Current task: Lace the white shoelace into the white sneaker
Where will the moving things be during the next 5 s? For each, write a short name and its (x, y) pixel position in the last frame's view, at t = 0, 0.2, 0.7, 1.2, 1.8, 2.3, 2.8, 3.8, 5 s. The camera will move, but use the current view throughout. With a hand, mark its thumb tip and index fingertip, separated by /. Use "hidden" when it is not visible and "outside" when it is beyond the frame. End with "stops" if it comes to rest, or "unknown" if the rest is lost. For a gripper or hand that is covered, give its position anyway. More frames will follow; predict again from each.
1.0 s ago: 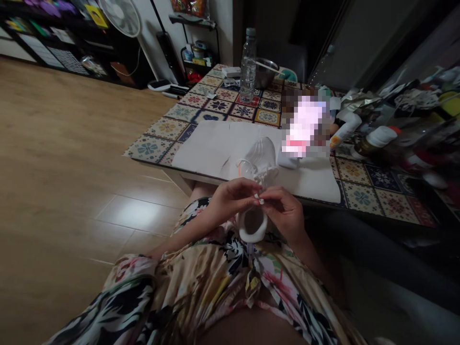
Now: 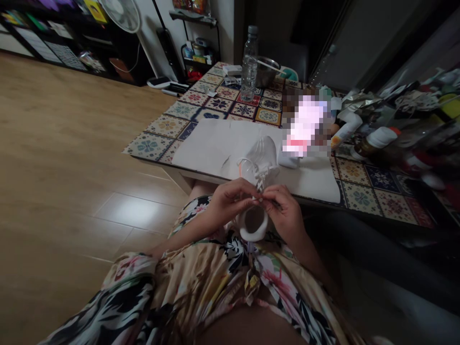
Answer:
white shoelace: (259, 193) (258, 192) (258, 192) (255, 196) (257, 196) (256, 204) (257, 194) (260, 194) (262, 202)
left hand: (259, 201)/(256, 202) (259, 201)/(255, 201) (259, 198)/(250, 200) (255, 183)/(249, 188) (254, 208)/(254, 203) (258, 212)/(252, 211) (220, 220)/(218, 225) (229, 220)/(235, 224) (269, 226)/(264, 221)
right hand: (261, 200)/(258, 203) (260, 205)/(258, 203) (261, 205)/(258, 208) (256, 218)/(257, 223) (267, 214)/(255, 219) (262, 209)/(255, 204) (315, 240)/(299, 246) (310, 199)/(304, 200) (279, 215)/(273, 221)

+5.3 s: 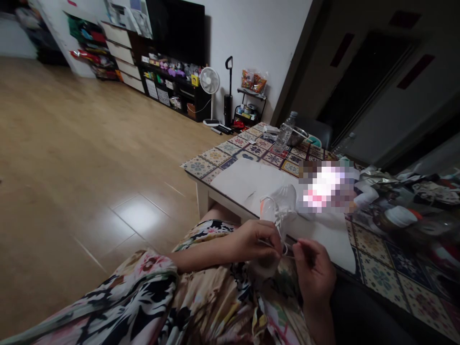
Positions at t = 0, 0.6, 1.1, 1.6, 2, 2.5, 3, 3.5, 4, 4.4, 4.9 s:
white shoelace: (282, 240) (279, 233) (278, 230) (276, 230) (274, 231) (277, 228) (280, 226) (280, 225) (278, 224) (277, 228) (279, 228)
white sneaker: (275, 218) (275, 218) (273, 227) (273, 229) (272, 229) (274, 224) (278, 222) stops
left hand: (286, 260)/(279, 260) (287, 255)/(284, 251) (270, 213)/(265, 217) (255, 204)/(253, 206) (254, 229)/(252, 233) (268, 235)/(265, 238) (276, 245)/(270, 247) (281, 239)/(273, 239) (277, 238)/(271, 233) stops
right hand: (293, 248)/(295, 245) (282, 256)/(280, 252) (317, 266)/(313, 273) (316, 255)/(313, 267) (284, 245)/(283, 248) (299, 253)/(294, 256) (283, 237)/(277, 236) (278, 241)/(277, 243) (277, 243)/(275, 233) (277, 243)/(274, 244) (279, 248)/(272, 246)

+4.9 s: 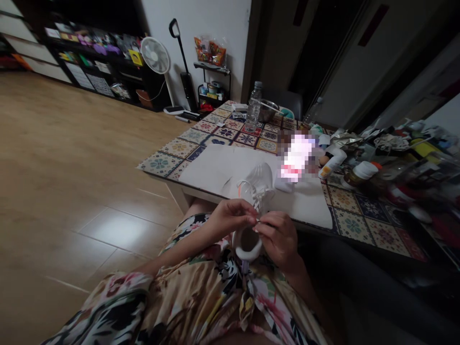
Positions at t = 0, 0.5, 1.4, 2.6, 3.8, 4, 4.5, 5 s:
white shoelace: (257, 210) (256, 209) (260, 219) (255, 213) (256, 210) (256, 210) (262, 209) (263, 208)
left hand: (258, 222)/(253, 217) (249, 198)/(246, 196) (254, 226)/(255, 223) (252, 230)/(247, 233) (185, 214)/(196, 213) (187, 214)/(193, 217) (173, 228)/(177, 221) (175, 234)/(180, 221)
right hand: (260, 229)/(252, 230) (253, 236)/(251, 243) (266, 224)/(262, 222) (260, 232)/(254, 230) (328, 256)/(305, 274) (335, 240)/(316, 232) (340, 235)/(321, 229) (343, 215)/(326, 211)

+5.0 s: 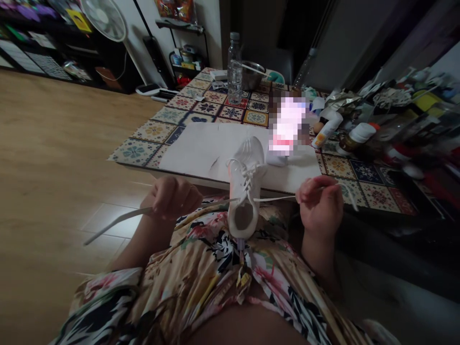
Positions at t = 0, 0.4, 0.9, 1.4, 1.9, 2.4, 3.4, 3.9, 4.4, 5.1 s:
left hand: (145, 230)/(156, 213) (180, 212)/(180, 222) (255, 217)/(255, 206) (256, 210)/(249, 211) (255, 208)/(248, 209) (230, 178)/(224, 185) (226, 200)/(225, 202) (238, 204)/(235, 207) (250, 204)/(250, 189) (246, 199)/(243, 200)
right hand: (336, 185)/(318, 183) (340, 191)/(313, 205) (258, 208)/(258, 221) (253, 220)/(249, 218) (253, 215)/(247, 213) (287, 209)/(283, 210) (265, 213)/(267, 215) (264, 207)/(261, 208) (248, 202)/(248, 201) (248, 202)/(244, 196)

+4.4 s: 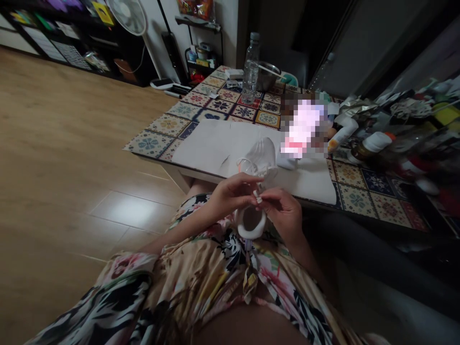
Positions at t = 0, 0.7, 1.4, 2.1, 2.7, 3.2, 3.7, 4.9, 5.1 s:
white shoelace: (257, 193) (258, 185) (258, 185) (255, 188) (252, 193) (253, 195) (257, 200) (258, 191) (263, 200)
left hand: (262, 205)/(261, 189) (257, 199)/(253, 200) (260, 197)/(254, 198) (252, 182)/(250, 178) (254, 207)/(252, 201) (254, 206)/(251, 200) (253, 208)/(253, 207) unknown
right hand: (259, 202)/(259, 201) (259, 202)/(255, 196) (256, 204)/(256, 199) (254, 217)/(250, 224) (255, 210)/(253, 206) (256, 207)/(254, 209) (263, 207)/(259, 204) (344, 195)/(333, 202) (275, 206)/(276, 211)

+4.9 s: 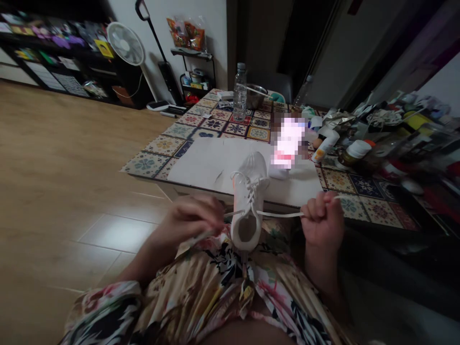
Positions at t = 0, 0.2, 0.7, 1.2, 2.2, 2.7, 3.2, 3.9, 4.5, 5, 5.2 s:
white shoelace: (251, 203) (256, 212) (253, 213) (252, 205) (254, 214) (249, 207) (250, 208) (250, 201) stops
right hand: (329, 201)/(321, 208) (268, 217)/(269, 222) (256, 227)/(252, 228) (259, 226)/(253, 230) (259, 229)/(254, 229) (311, 201)/(308, 208) (265, 210)/(265, 218) (261, 219)/(256, 221) (251, 212)/(247, 213) (248, 216)/(246, 215) (250, 217)/(246, 218)

